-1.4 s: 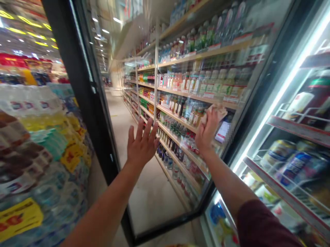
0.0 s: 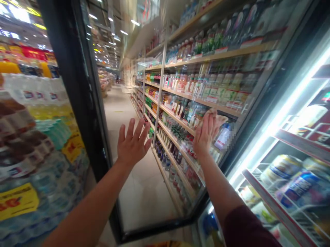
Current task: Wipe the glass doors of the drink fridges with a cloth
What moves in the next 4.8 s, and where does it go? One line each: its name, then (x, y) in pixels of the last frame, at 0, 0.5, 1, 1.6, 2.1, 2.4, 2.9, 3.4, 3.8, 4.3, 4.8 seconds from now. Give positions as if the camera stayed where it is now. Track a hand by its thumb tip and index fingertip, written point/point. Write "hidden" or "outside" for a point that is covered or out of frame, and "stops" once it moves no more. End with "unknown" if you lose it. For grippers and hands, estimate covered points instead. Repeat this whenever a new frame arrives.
beige cleaning cloth: (214, 121) (230, 123) (204, 137) (165, 148) (176, 141) (192, 130) (202, 139) (207, 143) (225, 144) (237, 138) (181, 139)
right hand: (197, 131)/(203, 118) (215, 129)/(225, 118) (191, 144)/(198, 132) (163, 154)/(157, 144) (168, 149)/(165, 137) (177, 140)/(179, 126) (190, 145)/(196, 133) (198, 145)/(206, 134) (215, 144)/(223, 134) (228, 138)/(236, 130) (175, 147)/(170, 138)

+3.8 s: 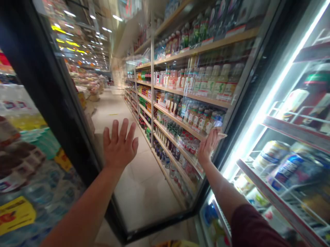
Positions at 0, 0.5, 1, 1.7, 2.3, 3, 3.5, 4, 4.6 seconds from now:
beige cleaning cloth: (216, 137) (227, 129) (171, 136) (178, 111) (167, 137) (179, 133) (154, 161) (152, 169) (161, 147)
left hand: (137, 139)/(134, 125) (137, 140)/(135, 126) (137, 140)/(136, 126) (138, 140)/(135, 127) (138, 166)/(138, 158) (138, 166)/(138, 159) (157, 182)/(159, 172) (155, 177)/(157, 168) (167, 156)/(171, 145)
right hand: (206, 138)/(214, 127) (218, 131)/(226, 122) (167, 145)/(160, 136) (166, 126)/(166, 111) (163, 148)/(155, 141) (166, 145)/(165, 134) (155, 174)/(149, 162) (185, 147)/(193, 136) (184, 146)/(190, 134)

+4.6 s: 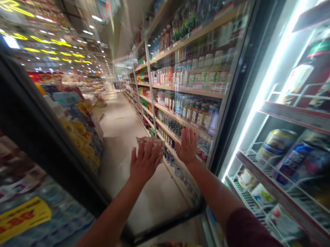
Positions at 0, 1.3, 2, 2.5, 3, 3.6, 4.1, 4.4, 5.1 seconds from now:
beige cleaning cloth: (150, 145) (117, 126) (152, 140) (154, 131) (158, 143) (139, 143) (138, 139) (107, 131) (129, 143)
black-framed glass fridge door: (142, 106) (143, 106) (145, 106) (145, 104) (147, 103) (144, 104) (143, 100) (142, 101) (146, 102)
left hand: (159, 154)/(159, 142) (141, 137)/(132, 123) (155, 148)/(162, 139) (161, 142)/(165, 129) (162, 151)/(166, 141) (150, 152)/(151, 141) (146, 148)/(148, 138) (131, 140)/(115, 128) (136, 152)/(138, 142)

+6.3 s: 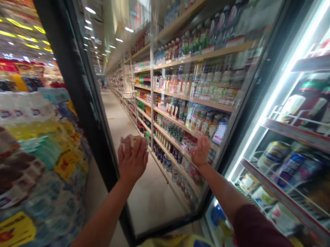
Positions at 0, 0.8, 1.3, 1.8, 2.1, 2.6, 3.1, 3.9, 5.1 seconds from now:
beige cleaning cloth: (134, 143) (164, 144) (170, 145) (160, 140) (144, 126) (155, 140) (174, 144) (135, 141) (172, 154)
black-framed glass fridge door: (168, 108) (165, 108) stops
left hand: (147, 154)/(146, 142) (169, 152)/(173, 141) (170, 152)/(176, 142) (167, 149)/(170, 139) (161, 140)/(160, 127) (161, 150)/(165, 140) (177, 152)/(184, 143) (151, 147)/(146, 136) (173, 160)/(179, 151)
right hand: (194, 148)/(199, 138) (193, 148)/(199, 138) (193, 148)/(199, 139) (193, 148)/(199, 138) (193, 147)/(199, 138) (197, 141)/(202, 130) stops

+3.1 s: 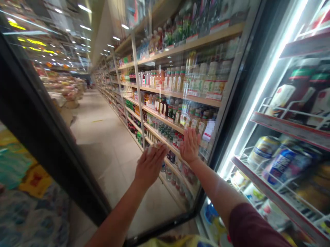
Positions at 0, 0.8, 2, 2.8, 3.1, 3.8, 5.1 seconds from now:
beige cleaning cloth: (156, 149) (102, 152) (154, 161) (119, 140) (151, 152) (96, 114) (147, 175)
left hand: (160, 157)/(167, 147) (127, 156)/(115, 145) (157, 167)/(162, 157) (143, 152)/(137, 139) (157, 162)/(162, 152) (131, 130)/(116, 112) (148, 179)/(152, 168)

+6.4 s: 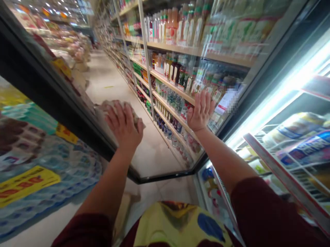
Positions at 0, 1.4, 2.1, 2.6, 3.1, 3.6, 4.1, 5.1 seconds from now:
beige cleaning cloth: (119, 111) (173, 131) (121, 132) (103, 142) (122, 129) (123, 130) (130, 129) (159, 117)
black-framed glass fridge door: (150, 72) (148, 80) (150, 77) (151, 75) (151, 72) (152, 69) stops
left hand: (144, 122)/(132, 107) (175, 139)/(180, 129) (142, 135)/(129, 124) (131, 143)/(117, 132) (142, 134)/(130, 123) (143, 135)/(133, 124) (144, 136)/(138, 124) (170, 128)/(170, 116)

